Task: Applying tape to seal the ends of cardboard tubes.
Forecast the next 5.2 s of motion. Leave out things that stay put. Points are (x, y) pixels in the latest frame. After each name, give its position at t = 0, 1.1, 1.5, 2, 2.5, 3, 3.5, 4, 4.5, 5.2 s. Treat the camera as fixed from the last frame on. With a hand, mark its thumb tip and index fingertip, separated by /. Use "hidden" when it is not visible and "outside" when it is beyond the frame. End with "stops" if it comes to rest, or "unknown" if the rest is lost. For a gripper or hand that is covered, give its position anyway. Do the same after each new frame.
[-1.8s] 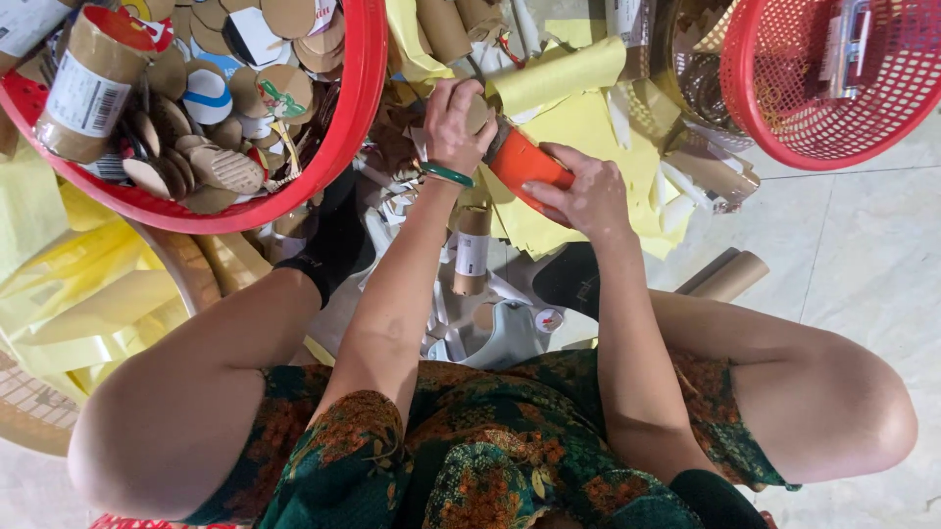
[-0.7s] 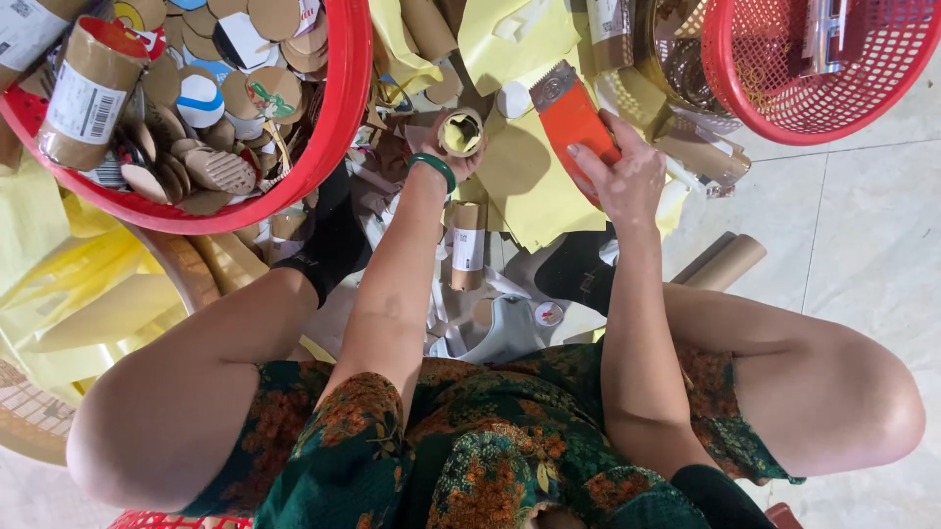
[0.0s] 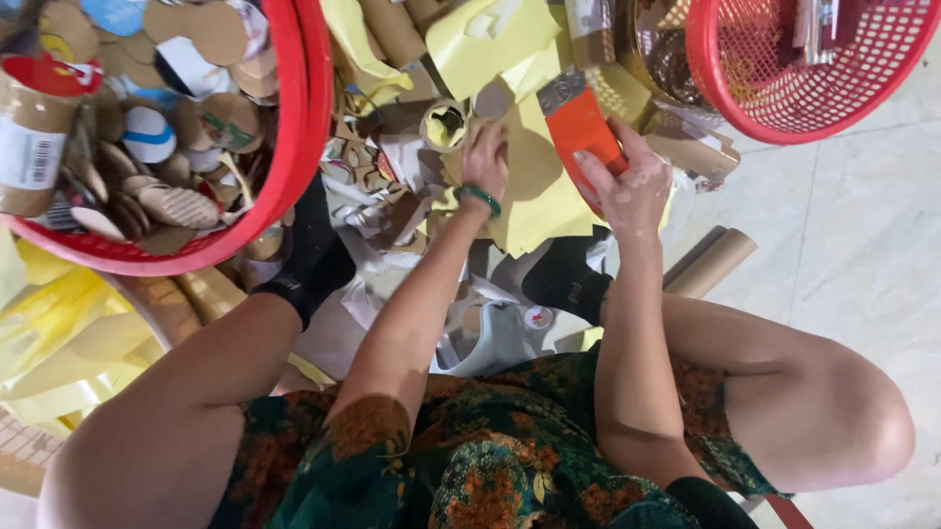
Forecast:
orange tape dispenser: (582, 132) (562, 133) (563, 130) (559, 134) (559, 137) (560, 139) (561, 138) (555, 141) (532, 147) (546, 177)
cardboard tube with yellow lining: (444, 128) (444, 128) (374, 110) (405, 121) (426, 127) (425, 130) (418, 134) stops
round cardboard disc: hidden hidden hidden hidden hidden hidden (423, 162) (414, 130) stops
left hand: (500, 143)/(502, 127) (393, 115)/(379, 112) (385, 75)/(359, 87) (443, 120)/(384, 94) (447, 127)/(395, 97) (437, 142)/(404, 112) (415, 157)/(406, 150) (394, 104)/(393, 105) (390, 105)/(386, 102) (372, 61)/(367, 65)
right hand: (579, 155)/(612, 120) (561, 158)/(590, 125) (562, 158)/(594, 122) (558, 161)/(588, 125) (559, 165)/(589, 130) (559, 165)/(588, 128) (558, 163)/(585, 128) (553, 164)/(586, 126) (544, 176)/(556, 136) (568, 207)/(573, 154)

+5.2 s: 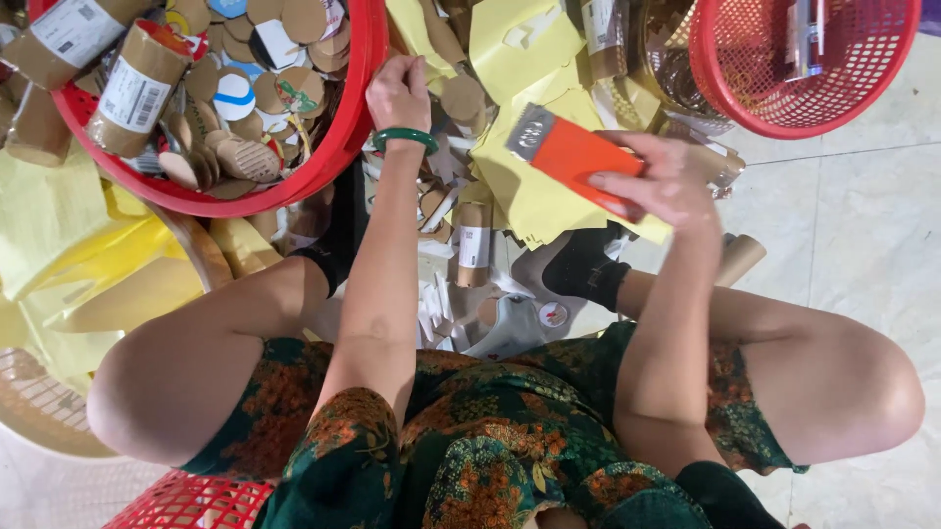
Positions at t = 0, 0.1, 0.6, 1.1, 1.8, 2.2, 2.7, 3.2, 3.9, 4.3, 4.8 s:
orange tape dispenser: (576, 157) (562, 155) (527, 159) (538, 150) (547, 127) (587, 152) (544, 153) (561, 159) (577, 140) (593, 136) (594, 141)
cardboard tube with yellow lining: (463, 107) (463, 107) (463, 107) (479, 114) (470, 119) (476, 108) (476, 108) (515, 108) (475, 99) (496, 81) hidden
round cardboard disc: (462, 98) (462, 98) (462, 98) (481, 101) (478, 100) (477, 99) (477, 99) (521, 100) (528, 82) (532, 72) hidden
left hand: (423, 57)/(418, 62) (421, 57)/(418, 64) (455, 93)/(448, 88) (496, 116)/(488, 71) (477, 68)/(487, 71) (439, 42)/(443, 41) (455, 81)/(453, 82) (548, 120)/(526, 72) (499, 119)/(496, 81) (455, 90)/(424, 79) (480, 207)/(452, 188)
right hand: (596, 183)/(602, 138) (577, 179)/(586, 144) (531, 175)/(548, 147) (518, 178)/(540, 139) (569, 161)/(574, 111) (613, 178)/(612, 132) (554, 170)/(568, 142) (567, 173)/(580, 148) (572, 163)/(600, 128) (590, 155)/(622, 125) (589, 156)/(621, 129)

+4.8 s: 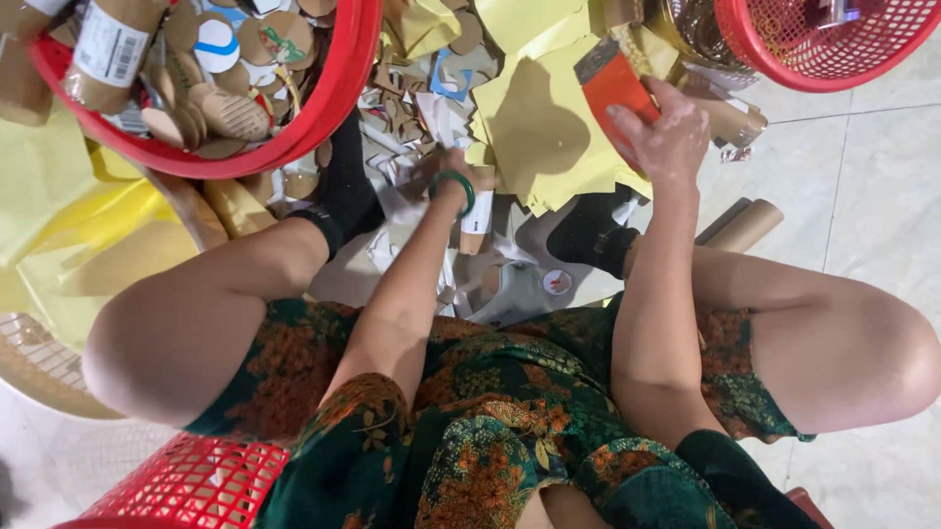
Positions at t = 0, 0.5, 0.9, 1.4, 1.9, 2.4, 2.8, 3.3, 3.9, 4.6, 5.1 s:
orange tape dispenser: (616, 93) (609, 90) (612, 89) (620, 79) (626, 74) (617, 91) (627, 89) (620, 95) (609, 95) (598, 96) (553, 133)
cardboard tube with white label: (475, 210) (486, 61) (520, 80) (558, 69) (558, 69) (470, 207) (482, 137) (475, 86) (477, 110) (477, 110) (478, 122)
round cardboard disc: hidden hidden hidden hidden hidden hidden hidden hidden (439, 91) (478, 100) (484, 106)
left hand: (491, 170)/(463, 150) (499, 91)/(466, 46) (518, 117)/(494, 70) (506, 87)/(504, 68) (488, 54)/(484, 19) (463, 194)/(419, 163) (481, 131)/(448, 96) (482, 95)/(460, 54) (454, 94)/(439, 68) (497, 125)/(459, 45) (472, 90)/(481, 84)
right hand: (610, 110)/(647, 80) (605, 112)/(639, 82) (608, 112)/(639, 82) (618, 104)/(647, 72) (624, 97)/(656, 68) (615, 110)/(644, 78) (623, 104)/(650, 78) (617, 113)/(648, 83) (609, 116)/(639, 84) (598, 117)/(627, 83) (577, 160)/(575, 110)

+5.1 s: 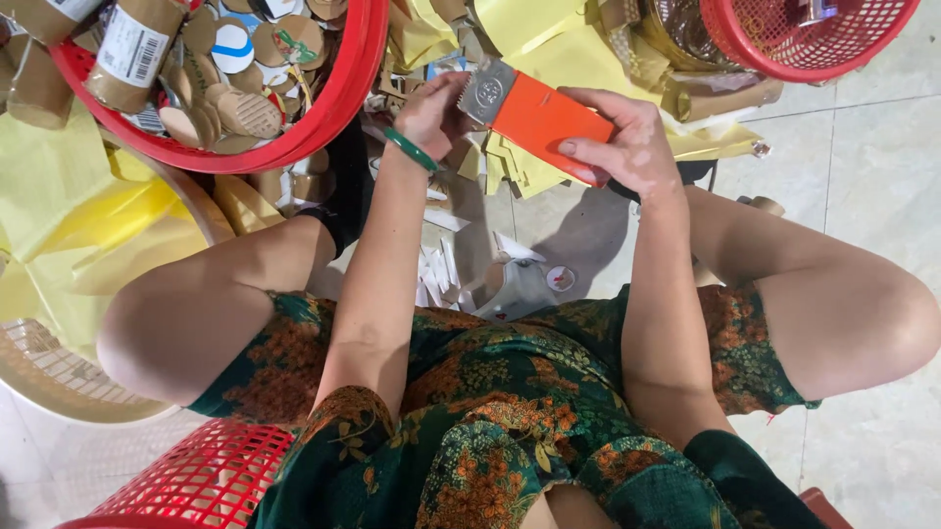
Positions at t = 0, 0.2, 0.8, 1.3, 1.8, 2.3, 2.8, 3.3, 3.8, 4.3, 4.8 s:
orange tape dispenser: (541, 119) (587, 138) (572, 131) (559, 140) (541, 142) (562, 138) (542, 117) (585, 144) (557, 150) (556, 131) (563, 129)
cardboard tube with white label: (468, 115) (473, 110) (473, 110) (473, 110) (483, 113) (488, 120) (482, 114) (486, 112) (492, 120) (492, 93) (497, 89)
round cardboard disc: (473, 98) (475, 100) (475, 100) (475, 100) (485, 105) (492, 112) (489, 108) (487, 104) (497, 112) (494, 85) (500, 83)
left hand: (459, 82)/(469, 76) (388, 63)/(388, 66) (464, 64)/(466, 69) (446, 81)/(448, 82) (498, 102)/(479, 78) (482, 134)/(496, 67) (484, 78)/(493, 78) (446, 87)/(447, 90) (524, 110)/(494, 76) (515, 83)/(491, 56) (526, 91)/(493, 47)
right hand: (566, 146)/(563, 96) (610, 160)/(609, 114) (598, 156)/(595, 112) (576, 173)/(571, 149) (539, 162)/(559, 125) (561, 158)/(588, 121) (571, 145)/(567, 100) (592, 162)/(607, 119) (553, 166)/(575, 129) (539, 166)/(559, 116) (535, 168)/(552, 118)

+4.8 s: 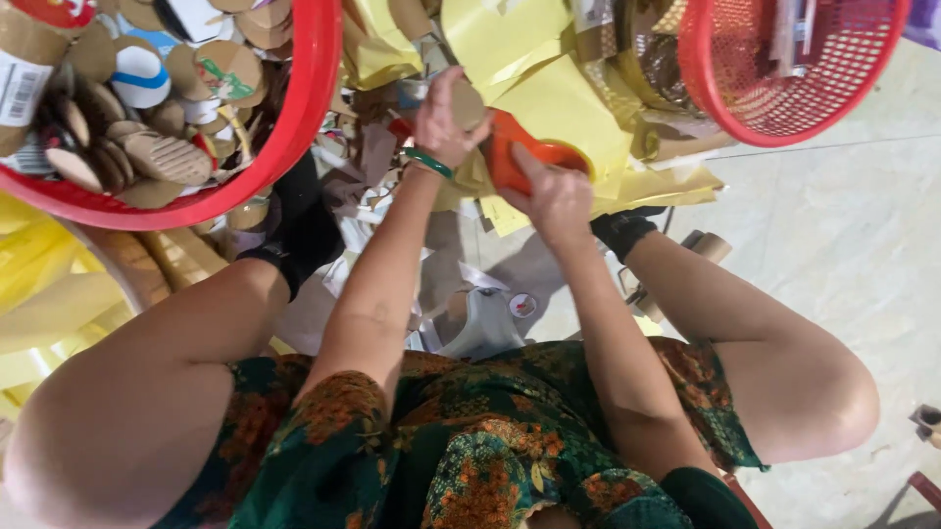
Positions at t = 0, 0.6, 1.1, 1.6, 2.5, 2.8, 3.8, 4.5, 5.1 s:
orange tape dispenser: (529, 159) (546, 124) (541, 130) (538, 143) (545, 143) (541, 137) (499, 156) (513, 154) (516, 134)
cardboard tube with white label: (465, 113) (443, 134) (440, 121) (436, 119) (436, 119) (436, 119) (436, 119) (449, 121) (441, 116)
left hand: (490, 114)/(458, 68) (437, 101)/(451, 111) (413, 93)/(449, 112) (409, 160)/(420, 139) (416, 96)/(414, 91) (411, 93)/(400, 82) (408, 94)/(406, 90) (454, 139)/(465, 76) (448, 76)/(461, 76)
right hand: (500, 195)/(519, 147) (543, 151)/(569, 113) (537, 156)/(560, 121) (536, 166)/(561, 132) (543, 165)/(569, 131) (552, 161)/(568, 118) (503, 182)/(522, 141) (495, 183)/(513, 141) (544, 164)/(545, 115)

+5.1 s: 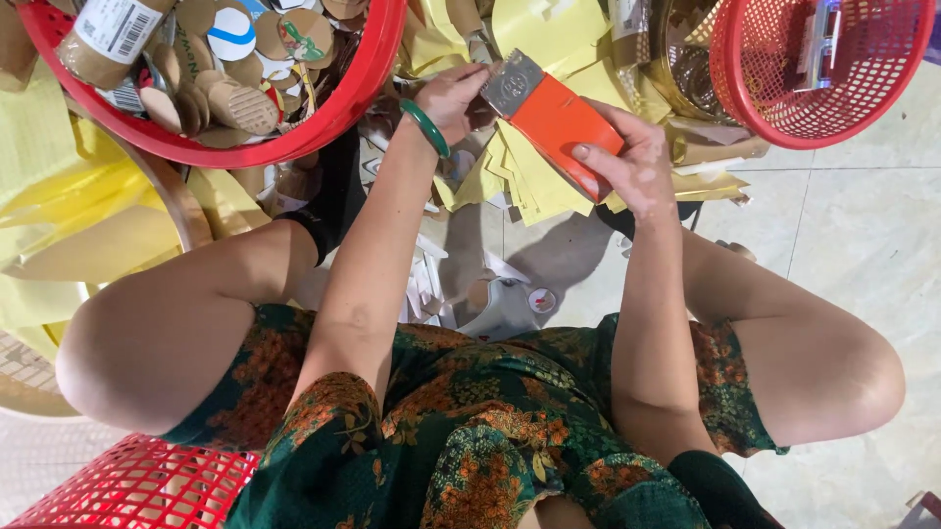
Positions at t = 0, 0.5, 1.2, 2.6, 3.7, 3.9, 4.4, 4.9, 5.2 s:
orange tape dispenser: (553, 121) (578, 159) (552, 154) (581, 131) (649, 130) (633, 107) (589, 125) stops
cardboard tube with white label: (478, 107) (474, 110) (509, 106) hidden hidden hidden hidden hidden hidden
cardboard tube with white label: (629, 29) (629, 29) (629, 29) (629, 29) (626, 35) (535, 62) (478, 111) (496, 109) (496, 109)
round cardboard disc: (482, 103) (476, 101) (515, 97) hidden hidden hidden hidden hidden hidden
left hand: (488, 69)/(500, 71) (429, 52)/(447, 76) (531, 94)/(527, 79) outside (571, 64)/(586, 27) (511, 70)/(514, 39) (473, 107)/(464, 91) (448, 103)/(452, 93) (432, 116)/(433, 107)
right hand: (578, 150)/(581, 104) (583, 177)/(597, 141) (550, 169)/(573, 135) (576, 151)/(604, 130) (643, 140)/(672, 130) (625, 118)/(656, 105) (583, 138)/(614, 117) stops

